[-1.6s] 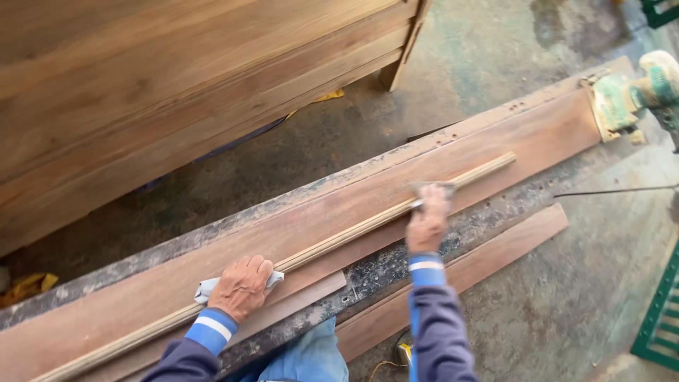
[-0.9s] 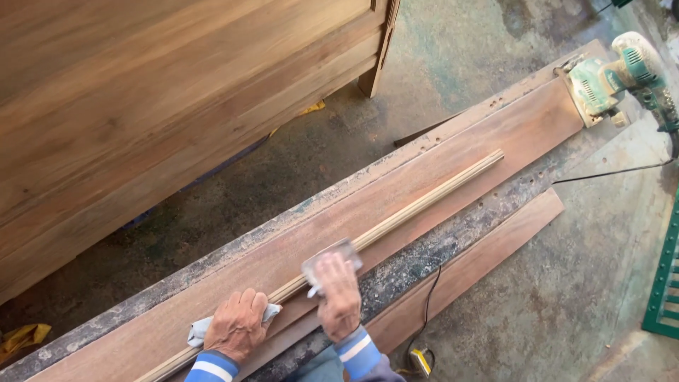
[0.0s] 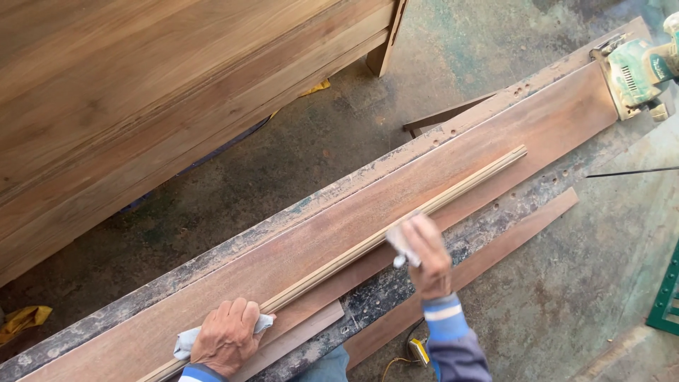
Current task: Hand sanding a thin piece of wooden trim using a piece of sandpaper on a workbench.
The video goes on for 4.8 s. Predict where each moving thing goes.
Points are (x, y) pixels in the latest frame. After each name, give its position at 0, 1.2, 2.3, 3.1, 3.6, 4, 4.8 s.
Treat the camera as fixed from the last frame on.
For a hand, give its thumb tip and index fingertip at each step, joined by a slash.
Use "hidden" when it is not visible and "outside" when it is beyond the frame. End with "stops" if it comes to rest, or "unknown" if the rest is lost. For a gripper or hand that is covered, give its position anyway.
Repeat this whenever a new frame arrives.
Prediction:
folded sandpaper, brown with pale backing: (404, 236) (388, 234) (358, 260) (344, 275) (434, 223) (356, 259) (338, 277)
right hand: (397, 242)/(401, 223) (383, 247)/(385, 232) (369, 250)/(379, 234) (369, 262)/(368, 245) (422, 230)/(432, 216) (371, 255)/(374, 239) (364, 263)/(360, 250)

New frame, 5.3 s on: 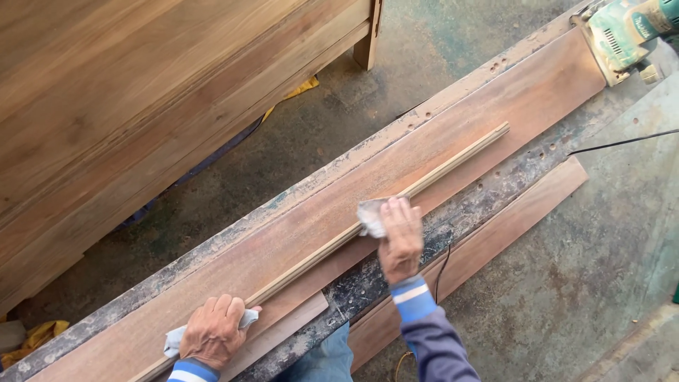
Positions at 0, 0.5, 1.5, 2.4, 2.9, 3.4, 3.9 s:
folded sandpaper, brown with pale backing: (377, 215) (366, 244) (340, 271) (368, 209) (379, 196) stops
right hand: (367, 231)/(374, 215) (375, 242)/(368, 222) (355, 250)/(358, 237) (360, 230)/(366, 219) (367, 218)/(371, 210) stops

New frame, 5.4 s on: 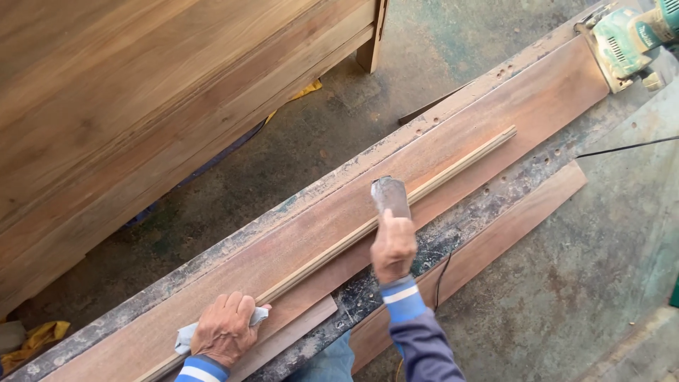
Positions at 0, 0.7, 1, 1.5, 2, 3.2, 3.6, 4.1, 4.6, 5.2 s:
long thin grooved wooden trim: (276, 291) (273, 292) (282, 296) (282, 291) (283, 292) (285, 290) (279, 292) (280, 290) (281, 290) (291, 296)
folded sandpaper, brown with pale backing: (390, 199) (389, 202) (395, 220) (390, 215) (387, 218) (448, 192) (364, 217) (406, 183) (410, 190) (386, 223)
left hand: (268, 308)/(248, 315) (266, 307)/(246, 314) (272, 316)/(256, 315) (272, 315)/(256, 314) (274, 313)/(257, 313) (276, 312)/(254, 312) (271, 313)/(250, 312) (273, 314)/(248, 314) (276, 309)/(255, 314) (292, 309)/(258, 318)
right hand: (376, 222)/(377, 219) (387, 220)/(386, 224) (398, 220)/(390, 228) (380, 216)/(376, 225) (380, 216)/(378, 225) (450, 203)/(452, 204) (366, 230)/(368, 222) (401, 203)/(403, 200) (423, 208)/(423, 200) (410, 228)/(396, 223)

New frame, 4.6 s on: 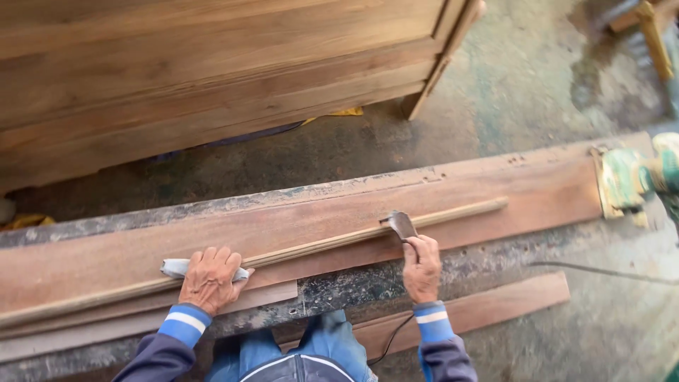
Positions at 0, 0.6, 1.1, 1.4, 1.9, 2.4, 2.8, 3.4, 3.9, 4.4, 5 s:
long thin grooved wooden trim: (263, 259) (269, 267) stops
folded sandpaper, brown with pale backing: (401, 225) (371, 243) (339, 252) (360, 251) (345, 253) (341, 256) (334, 260) (359, 242) (344, 242) (381, 240) (370, 236)
left hand: (252, 273)/(234, 268) (265, 277)/(235, 273) (266, 277)/(236, 272) stops
right hand: (405, 244)/(409, 238) (389, 255)/(379, 246) (369, 263)/(354, 253) (383, 261)/(366, 254) (376, 262)/(361, 253) (373, 265)/(358, 256) (364, 265)/(350, 259) (376, 252)/(368, 244) (366, 252)/(358, 244) (392, 243)/(387, 224) (386, 239)/(370, 230)

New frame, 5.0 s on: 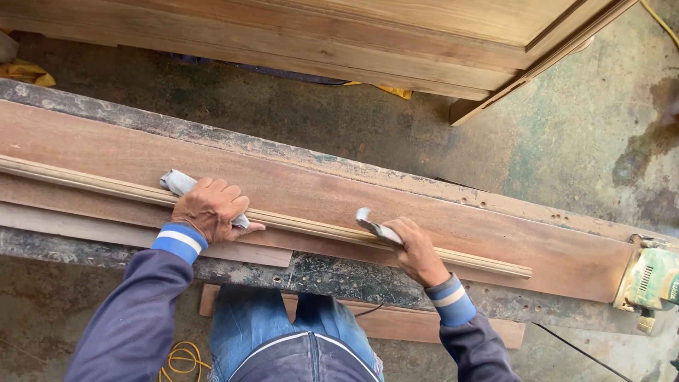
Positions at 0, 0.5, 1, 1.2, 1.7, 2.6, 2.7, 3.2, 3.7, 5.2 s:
folded sandpaper, brown with pale backing: (380, 229) (376, 239) (377, 248) (378, 235) (366, 244) (372, 244) (364, 244) (352, 241) (359, 244) (356, 237)
right hand: (394, 239)/(382, 224) (394, 249)/(381, 236) (398, 253)/(384, 241) (395, 244)/(380, 235) (388, 250)/(375, 235) (392, 253)/(379, 235) (384, 250)/(371, 234) (378, 244)/(371, 234) (385, 247)/(374, 236) (381, 242)/(375, 236)

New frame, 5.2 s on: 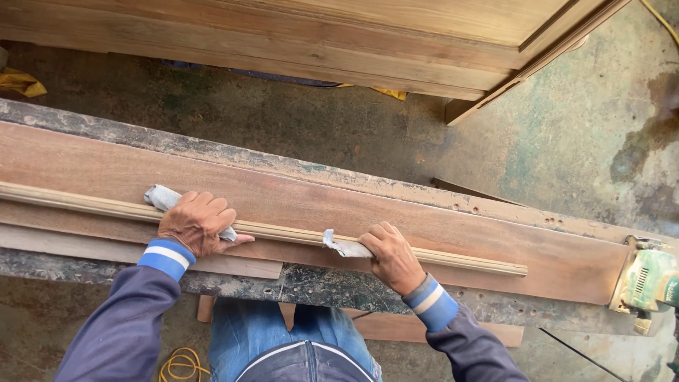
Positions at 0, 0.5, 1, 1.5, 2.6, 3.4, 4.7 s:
folded sandpaper, brown with pale backing: (348, 246) (343, 249) (348, 253) (296, 242) (303, 249) (368, 254) (345, 251)
right hand: (373, 251)/(366, 246) (365, 253)/(359, 245) (370, 256)/(361, 246) (321, 247)/(317, 241) (328, 249)/(324, 244) (388, 254)/(375, 246) (366, 253)/(359, 247)

